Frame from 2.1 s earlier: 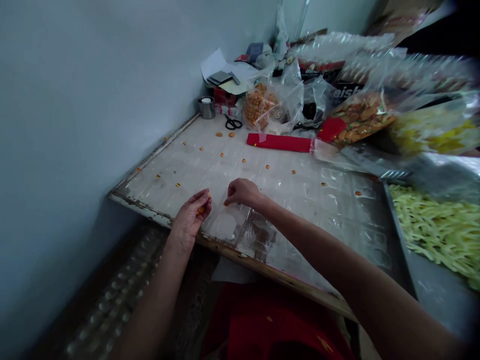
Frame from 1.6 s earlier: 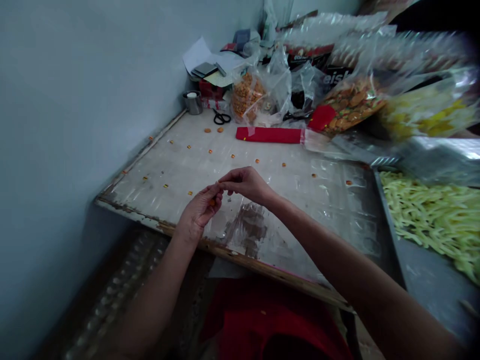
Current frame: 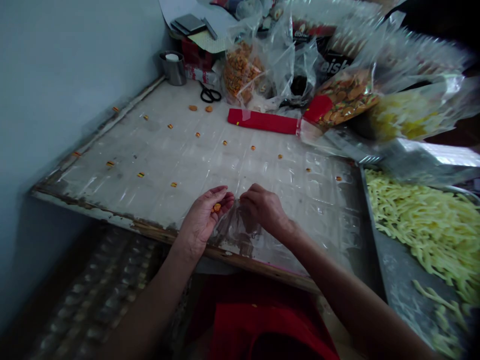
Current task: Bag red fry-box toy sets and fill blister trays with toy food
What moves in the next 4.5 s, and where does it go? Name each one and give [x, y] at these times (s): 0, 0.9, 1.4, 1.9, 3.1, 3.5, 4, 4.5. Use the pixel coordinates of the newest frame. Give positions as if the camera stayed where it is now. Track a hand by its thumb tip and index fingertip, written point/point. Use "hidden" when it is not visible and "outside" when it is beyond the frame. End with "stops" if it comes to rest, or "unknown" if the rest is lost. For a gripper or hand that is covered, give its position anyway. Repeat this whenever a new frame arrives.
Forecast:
handful of toy burgers: [217, 208] [263, 207] [262, 190] [263, 191] [300, 205] [303, 208] [341, 225] [325, 215]
mini toy burger: hidden [287, 197] [290, 207] [275, 209] hidden hidden [275, 207] [275, 207]
mini toy burger: hidden hidden hidden hidden hidden hidden [394, 235] [351, 241]
left hand: [225, 191]/[226, 188] [272, 187]/[275, 189] [268, 186]/[265, 186] [267, 191]/[265, 187] [302, 180]/[310, 189] [311, 186]/[319, 194] [355, 210]/[361, 213] [336, 205]/[341, 204]
right hand: [245, 202]/[242, 205] [292, 193]/[290, 190] [287, 204]/[291, 202] [276, 208]/[275, 208] [314, 230]/[307, 234] [314, 220]/[318, 212] [386, 235]/[379, 231] [352, 242]/[344, 244]

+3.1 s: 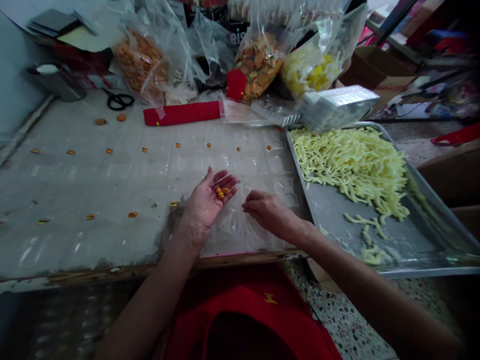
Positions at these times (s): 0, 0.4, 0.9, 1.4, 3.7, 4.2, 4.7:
handful of toy burgers: [221, 192] [225, 193] [263, 196] [252, 191] hidden hidden hidden
mini toy burger: hidden hidden [303, 187] [280, 206] hidden hidden [279, 203]
left hand: [214, 167]/[225, 173] [225, 170]/[235, 174] [271, 178]/[274, 179] [259, 178]/[262, 176] unknown
right hand: [246, 209]/[243, 215] [242, 200]/[244, 191] [301, 190]/[298, 188] [283, 206]/[279, 209] unknown

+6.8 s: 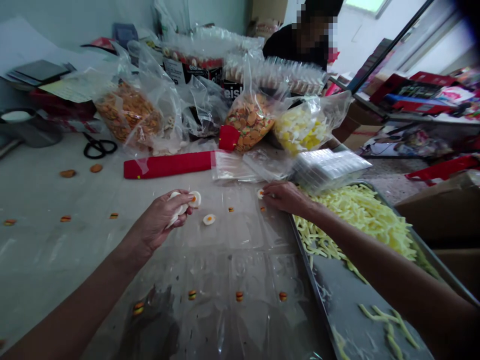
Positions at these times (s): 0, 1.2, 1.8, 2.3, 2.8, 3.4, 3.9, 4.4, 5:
handful of toy fried eggs: [182, 204] [181, 211] [148, 212] [124, 214] [94, 218] [77, 222] [83, 226] [28, 234] [30, 231]
toy fried egg: [209, 219] [229, 195] stops
toy fried egg: hidden hidden hidden hidden [113, 201] [164, 189] hidden hidden hidden
toy fried egg: hidden hidden hidden hidden hidden hidden [82, 207] [108, 200] hidden
left hand: [198, 196]/[194, 198] [194, 203]/[195, 204] [153, 199]/[169, 198] [135, 201]/[138, 198] [111, 201]/[120, 201] [87, 209]/[94, 208] [96, 205]/[104, 205] [24, 223]/[47, 213] [47, 231]/[53, 214]
right hand: [269, 196]/[263, 197] [227, 192]/[236, 191] [194, 190]/[198, 186] [130, 206]/[145, 204] [118, 208]/[122, 199] [157, 189]/[161, 186] [97, 202]/[107, 202] [123, 194]/[120, 200] [43, 234]/[19, 239]

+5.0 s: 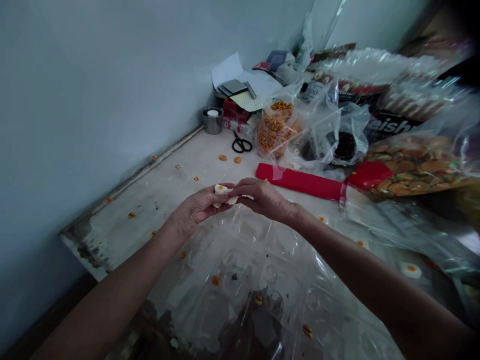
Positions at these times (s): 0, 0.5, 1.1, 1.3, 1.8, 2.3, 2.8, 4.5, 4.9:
handful of toy fried eggs: [223, 193] [182, 186] [186, 190] [189, 186] [171, 179] [172, 179] [143, 183] [87, 199] [86, 201]
toy fried egg: [233, 199] [239, 180] hidden hidden hidden hidden hidden hidden [193, 172]
toy fried egg: hidden hidden hidden hidden [211, 173] hidden hidden hidden [170, 162]
toy fried egg: hidden hidden hidden hidden hidden [199, 179] [204, 156] hidden hidden
left hand: [233, 198]/[233, 187] [197, 192]/[191, 183] [199, 186]/[196, 181] [203, 185]/[198, 178] [177, 172]/[178, 170] [178, 174]/[180, 169] [152, 176]/[156, 172] [99, 190]/[101, 184] [96, 185]/[97, 186]
right hand: [236, 202]/[227, 199] [238, 182]/[238, 175] [224, 182]/[233, 178] [210, 178]/[217, 180] [205, 168]/[208, 164] [180, 179]/[184, 177] [187, 155]/[186, 155] unknown

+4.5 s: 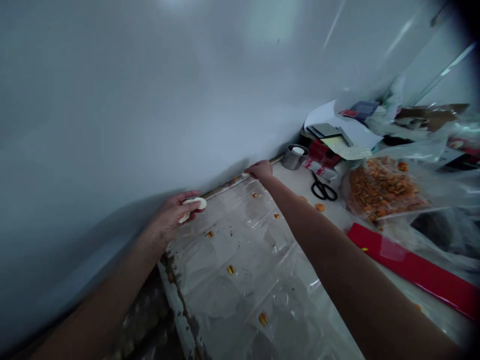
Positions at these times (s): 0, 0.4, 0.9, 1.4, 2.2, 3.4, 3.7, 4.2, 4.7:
handful of toy fried eggs: [192, 207] [193, 209] [167, 227] [193, 218] hidden [249, 273] hidden hidden hidden
toy fried egg: hidden hidden hidden [204, 212] hidden [230, 224] stops
toy fried egg: hidden hidden hidden hidden hidden hidden [283, 303] outside outside
left hand: [205, 203]/[203, 195] [207, 199]/[202, 197] [176, 221]/[177, 215] [206, 217]/[200, 212] [224, 235]/[219, 229] [260, 263]/[262, 246] [286, 268]/[296, 264] [326, 298]/[314, 282] [336, 304]/[324, 286]

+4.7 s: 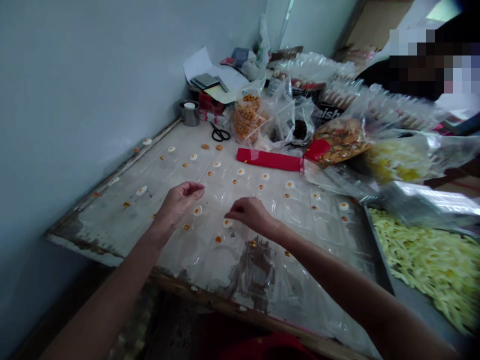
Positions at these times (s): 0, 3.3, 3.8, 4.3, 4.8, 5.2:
handful of toy fried eggs: hidden hidden hidden [269, 122] [258, 207] [227, 230]
toy fried egg: hidden hidden hidden hidden [270, 208] [276, 231]

